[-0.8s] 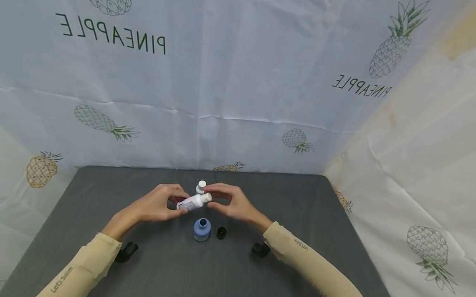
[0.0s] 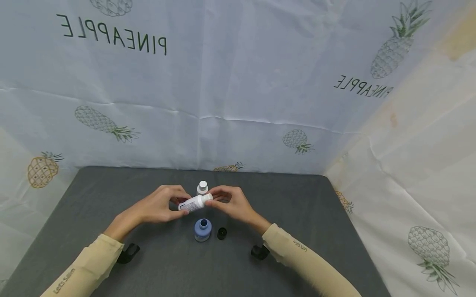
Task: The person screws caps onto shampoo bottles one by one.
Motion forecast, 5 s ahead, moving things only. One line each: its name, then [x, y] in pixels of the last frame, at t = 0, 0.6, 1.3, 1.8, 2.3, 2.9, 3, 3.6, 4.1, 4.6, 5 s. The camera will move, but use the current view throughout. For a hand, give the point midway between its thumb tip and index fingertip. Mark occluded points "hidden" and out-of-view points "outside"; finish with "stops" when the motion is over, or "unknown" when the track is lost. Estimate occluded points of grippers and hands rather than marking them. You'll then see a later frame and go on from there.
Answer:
right hand: [206, 202] [206, 201] [206, 201] [206, 203] [208, 201] [207, 199] [208, 200] [209, 200] [217, 197] [222, 199] [223, 200]

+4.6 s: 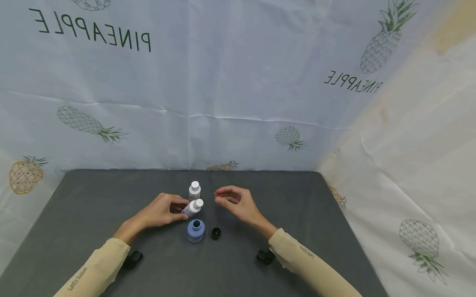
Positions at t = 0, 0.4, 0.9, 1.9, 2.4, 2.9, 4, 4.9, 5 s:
white bottle cap: [199, 203] [194, 203] [190, 202] stops
blue shampoo bottle: [196, 232] [196, 232] [196, 232] [196, 232] [196, 231] [195, 231] [181, 230] stops
black bottle cap: [216, 233] [216, 233] [216, 233] [216, 233] [216, 233] [216, 233] [209, 223] [203, 223] [203, 222]
left hand: [187, 214] [186, 214] [186, 214] [184, 239] [194, 237] [193, 238] [177, 237] stops
right hand: [214, 199] [215, 200] [221, 201] [217, 219] [216, 228] [214, 236] [206, 228] [200, 227] [199, 227]

